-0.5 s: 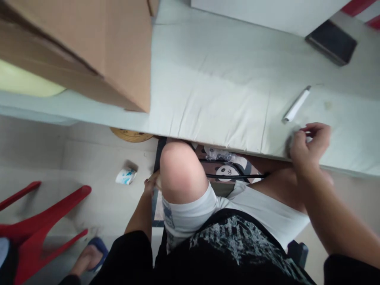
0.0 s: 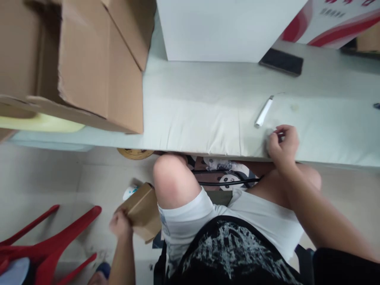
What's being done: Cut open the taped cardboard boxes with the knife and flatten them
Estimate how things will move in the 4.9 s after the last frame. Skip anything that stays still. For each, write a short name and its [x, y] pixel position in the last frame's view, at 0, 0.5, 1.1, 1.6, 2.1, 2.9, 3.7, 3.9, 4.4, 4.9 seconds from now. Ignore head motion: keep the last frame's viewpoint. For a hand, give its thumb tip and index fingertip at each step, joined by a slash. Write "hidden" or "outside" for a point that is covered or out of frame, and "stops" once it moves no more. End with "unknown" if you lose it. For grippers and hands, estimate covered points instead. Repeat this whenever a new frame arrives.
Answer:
brown cardboard box: hidden hidden [295, 57] [270, 73] [245, 93] [280, 77] [279, 101] [276, 102] [273, 104] [267, 96]
white utility knife: [264, 112] [264, 112] [264, 112] [264, 112] [264, 112] outside [375, 97] [347, 106] [329, 105] [365, 82]
right hand: [272, 135]/[276, 130] [294, 122]/[291, 117] [295, 123]/[295, 99] [293, 98]/[312, 89] [291, 90]/[274, 90] outside/[355, 56] [372, 73]/[334, 84] [320, 90]/[314, 91] [307, 94]/[304, 92] [334, 85]/[324, 72]

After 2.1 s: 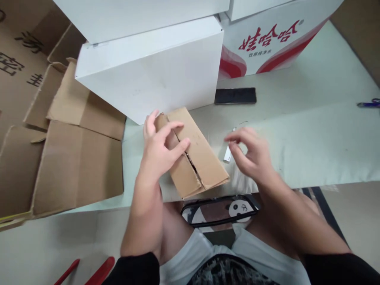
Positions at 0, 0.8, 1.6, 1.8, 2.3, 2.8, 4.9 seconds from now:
brown cardboard box: [191, 153] [218, 136] [228, 151] [226, 151] [224, 153] [212, 153] [208, 136]
white utility knife: [229, 152] [261, 124] [277, 165] [268, 166] [257, 162] [289, 130] hidden
left hand: [187, 141]/[178, 127] [182, 133]/[190, 134] [221, 156]/[212, 132] [223, 157]/[213, 133] [224, 157]/[214, 134] [197, 145]/[198, 137] [131, 122]/[145, 125]
right hand: [225, 147]/[219, 142] [267, 155]/[245, 131] [254, 154]/[242, 152] [236, 155]/[235, 154] [232, 156]/[230, 153] [261, 136]/[250, 125] [263, 121]/[269, 110]

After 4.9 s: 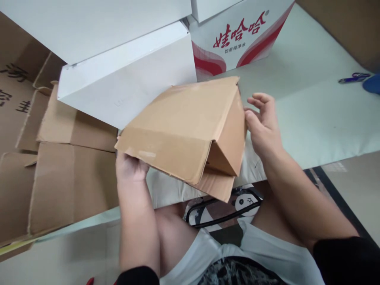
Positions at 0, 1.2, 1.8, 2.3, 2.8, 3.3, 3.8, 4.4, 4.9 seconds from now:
brown cardboard box: [187, 135] hidden [172, 115] [198, 146] [246, 96] [304, 36] stops
brown cardboard box: [65, 186] [65, 186] [65, 186] [65, 186] [65, 186] [65, 186] [92, 200] [198, 177] [177, 150]
left hand: [115, 133]/[131, 134] [126, 178]/[144, 126] [133, 145]/[141, 136] unknown

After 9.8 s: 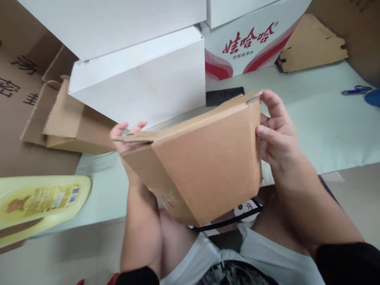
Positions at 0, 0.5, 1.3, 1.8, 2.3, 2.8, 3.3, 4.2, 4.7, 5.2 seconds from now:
brown cardboard box: [199, 162] [201, 128] [201, 137] [197, 143] [261, 146] outside [312, 48] stops
brown cardboard box: [72, 120] [72, 120] [72, 120] [72, 120] [72, 120] [72, 120] [72, 120] [65, 147] [61, 144] [183, 150]
left hand: [140, 131]/[133, 127] [166, 144]/[166, 140] [175, 151]/[171, 153] [176, 140]/[163, 133] [216, 143]/[212, 143] [220, 154]/[214, 162] [146, 147]/[141, 174] outside/[7, 228] outside [35, 190]/[58, 199]
right hand: [253, 125]/[255, 96] [259, 110]/[253, 100] [224, 138]/[227, 132] [222, 141]/[228, 124] unknown

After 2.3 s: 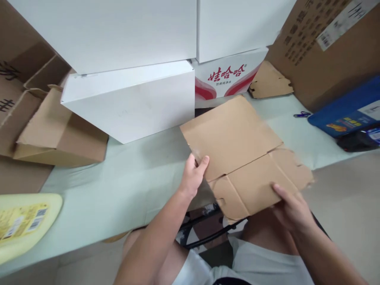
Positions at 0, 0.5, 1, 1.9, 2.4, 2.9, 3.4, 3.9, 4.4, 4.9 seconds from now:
brown cardboard box: [243, 157] [321, 59] [272, 84] stops
brown cardboard box: [53, 133] [53, 133] [53, 133] [38, 160] [38, 157] [176, 160] [189, 145] [187, 156] [189, 156] [199, 161]
white utility knife: [211, 146] [211, 146] [211, 146] hidden hidden hidden hidden hidden [219, 136] [251, 145]
left hand: [207, 153]/[203, 154] [210, 163]/[205, 171] [148, 155]/[139, 182] outside outside [37, 196]/[57, 207] [190, 154]/[187, 139] [178, 153]/[184, 145] [179, 153]/[186, 145] [194, 164]/[198, 152]

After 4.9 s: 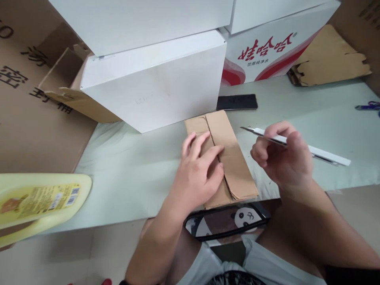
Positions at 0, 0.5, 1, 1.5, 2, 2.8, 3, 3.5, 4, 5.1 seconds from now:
brown cardboard box: [221, 158] [229, 161] [228, 162] [231, 161] stops
white utility knife: [297, 146] [292, 163] [296, 164] [306, 148] [322, 157] [320, 157] [321, 156] [319, 158] [321, 162] [305, 180]
left hand: [216, 163]/[222, 149] [223, 167]/[231, 155] [224, 169]/[239, 159] [224, 167]/[236, 159] [224, 168]/[236, 159] [223, 167]/[236, 158] [222, 167]/[236, 158] [222, 166]/[234, 157] [222, 167]/[235, 157] [224, 168]/[232, 164]
right hand: [288, 132]/[268, 138] [244, 154]/[243, 158] [250, 153]/[248, 159] [303, 136]/[290, 137] [259, 149]/[295, 143] [268, 147]/[291, 141] [268, 146]/[291, 141] [261, 147]/[289, 142] [263, 152]/[287, 146] [259, 175]/[260, 175]

